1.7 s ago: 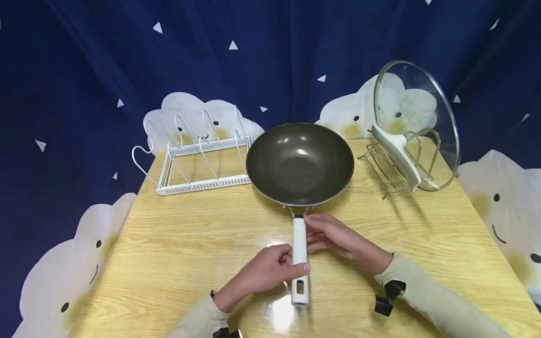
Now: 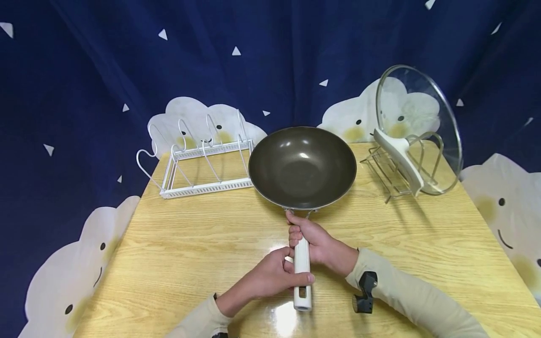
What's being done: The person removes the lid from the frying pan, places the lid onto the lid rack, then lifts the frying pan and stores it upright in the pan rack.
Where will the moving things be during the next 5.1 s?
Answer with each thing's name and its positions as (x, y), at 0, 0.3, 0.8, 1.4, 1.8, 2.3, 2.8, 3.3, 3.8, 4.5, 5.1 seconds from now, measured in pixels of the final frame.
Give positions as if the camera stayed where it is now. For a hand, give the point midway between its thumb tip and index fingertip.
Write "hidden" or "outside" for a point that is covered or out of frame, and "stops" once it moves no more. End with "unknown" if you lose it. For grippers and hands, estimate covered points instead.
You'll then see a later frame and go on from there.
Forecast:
white frying pan with dark interior: (303, 169) (303, 169) (302, 170) (303, 170) (304, 170) (304, 171) (305, 167) (305, 162) (302, 154) (295, 142) (286, 130)
left hand: (310, 271) (311, 270) (312, 272) (313, 273) (313, 275) (312, 280) (310, 280) (307, 280) (304, 278) (300, 263) (292, 262)
right hand: (291, 217) (292, 217) (292, 222) (296, 228) (296, 229) (296, 231) (295, 228) (293, 225) (291, 221) (283, 211) (277, 202)

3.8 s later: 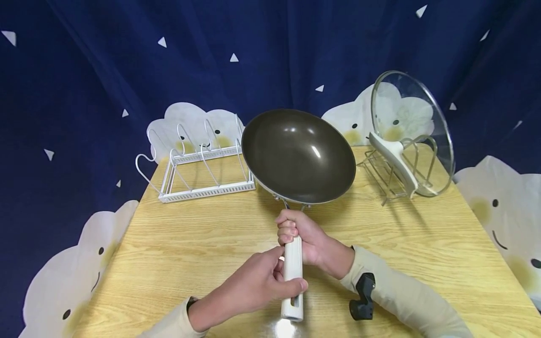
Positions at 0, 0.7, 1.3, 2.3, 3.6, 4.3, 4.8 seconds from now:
white frying pan with dark interior: (298, 157) (292, 145) (283, 133) (263, 100) (240, 81) (228, 74) (216, 72)
left hand: (301, 278) (298, 264) (289, 263) (280, 243) (271, 228) (265, 222) (258, 217)
right hand: (288, 222) (281, 213) (274, 204) (263, 184) (255, 174) (246, 170) (238, 166)

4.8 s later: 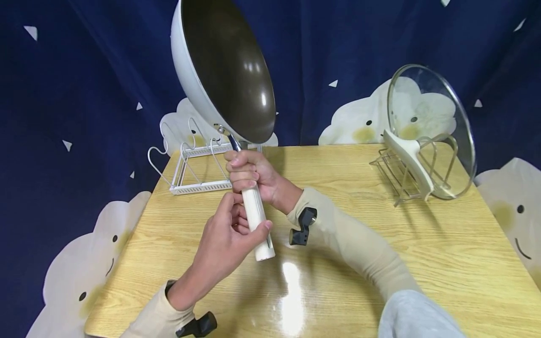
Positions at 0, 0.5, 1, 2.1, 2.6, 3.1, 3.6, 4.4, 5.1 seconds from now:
white frying pan with dark interior: (224, 67) (214, 63) (208, 64) (203, 72) (203, 77) (208, 83) (212, 89) (216, 94) (219, 97)
left hand: (263, 215) (255, 210) (252, 210) (243, 213) (244, 213) (247, 214) (249, 214) (252, 215) (256, 215)
right hand: (244, 163) (237, 159) (232, 158) (226, 162) (226, 164) (228, 166) (231, 168) (235, 170) (239, 171)

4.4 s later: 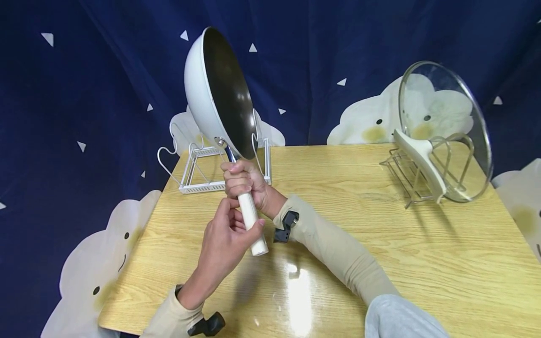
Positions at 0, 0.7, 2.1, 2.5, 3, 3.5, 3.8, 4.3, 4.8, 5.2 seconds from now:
white frying pan with dark interior: (221, 95) (224, 99) (231, 111) (233, 115) (235, 118) (235, 119) (236, 121) (238, 125) stops
left hand: (257, 215) (261, 216) (264, 218) (265, 221) (267, 223) (267, 225) (268, 226) stops
right hand: (240, 170) (244, 172) (250, 177) (252, 180) (253, 182) (254, 186) (255, 186) (255, 187) stops

